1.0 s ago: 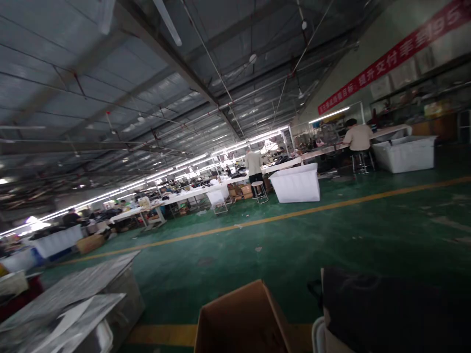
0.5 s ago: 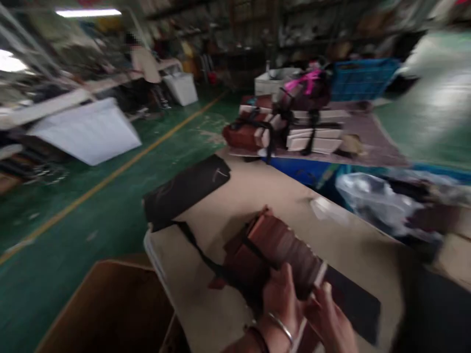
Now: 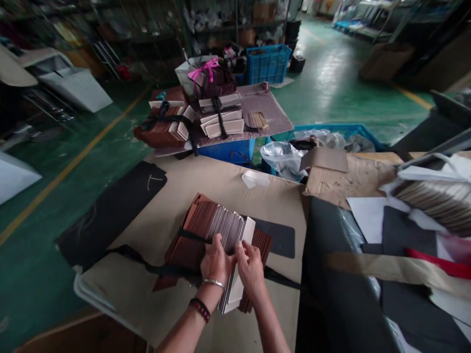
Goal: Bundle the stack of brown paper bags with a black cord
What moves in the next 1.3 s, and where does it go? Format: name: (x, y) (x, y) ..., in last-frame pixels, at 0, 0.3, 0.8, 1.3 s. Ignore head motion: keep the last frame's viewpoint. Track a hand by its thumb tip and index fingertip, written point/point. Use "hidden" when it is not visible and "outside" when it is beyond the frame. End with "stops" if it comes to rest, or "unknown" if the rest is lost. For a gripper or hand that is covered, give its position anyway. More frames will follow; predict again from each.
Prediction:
stack of brown paper bags: (217, 250) (220, 249) (213, 245) (207, 241)
left hand: (235, 246)/(221, 239) (236, 251)/(220, 239) (232, 248)/(220, 239) (222, 260)/(223, 251)
right hand: (243, 245)/(242, 245) (284, 287)/(281, 278) (247, 252)/(245, 257) (236, 241)/(233, 250)

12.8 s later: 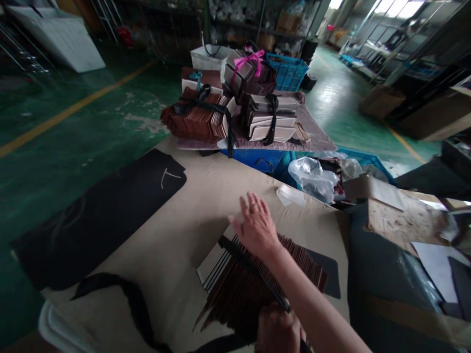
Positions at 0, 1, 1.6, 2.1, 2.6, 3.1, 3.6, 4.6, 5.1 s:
stack of brown paper bags: (254, 286) (283, 284) (284, 293) (286, 300) stops
black cord: (266, 284) (281, 301) (260, 307) (284, 315) (282, 327) outside (309, 336) (282, 304) (288, 302)
left hand: (300, 319)/(293, 314) (315, 304)/(306, 339) unknown
right hand: (227, 227)/(232, 215) outside/(283, 326) (316, 332)/(311, 331) outside outside outside (424, 321)/(437, 332) (301, 311)/(303, 324) (310, 324)/(308, 338)

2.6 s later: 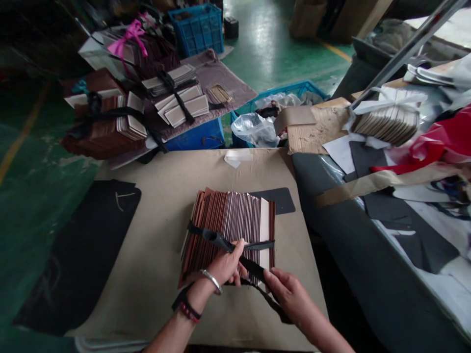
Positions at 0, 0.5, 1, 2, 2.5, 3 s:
black cord: (232, 249) (247, 262) (246, 244) (233, 236) (238, 233) (244, 233)
left hand: (244, 236)/(249, 252) (243, 250)/(235, 254) (240, 246)/(239, 257) (245, 227)/(242, 241) (235, 222)/(238, 228) (245, 205)/(246, 239)
right hand: (264, 267)/(269, 289) (304, 290)/(322, 308) (302, 195)/(313, 197) (248, 233)/(252, 240) (256, 237)/(255, 245) (252, 242)/(252, 247)

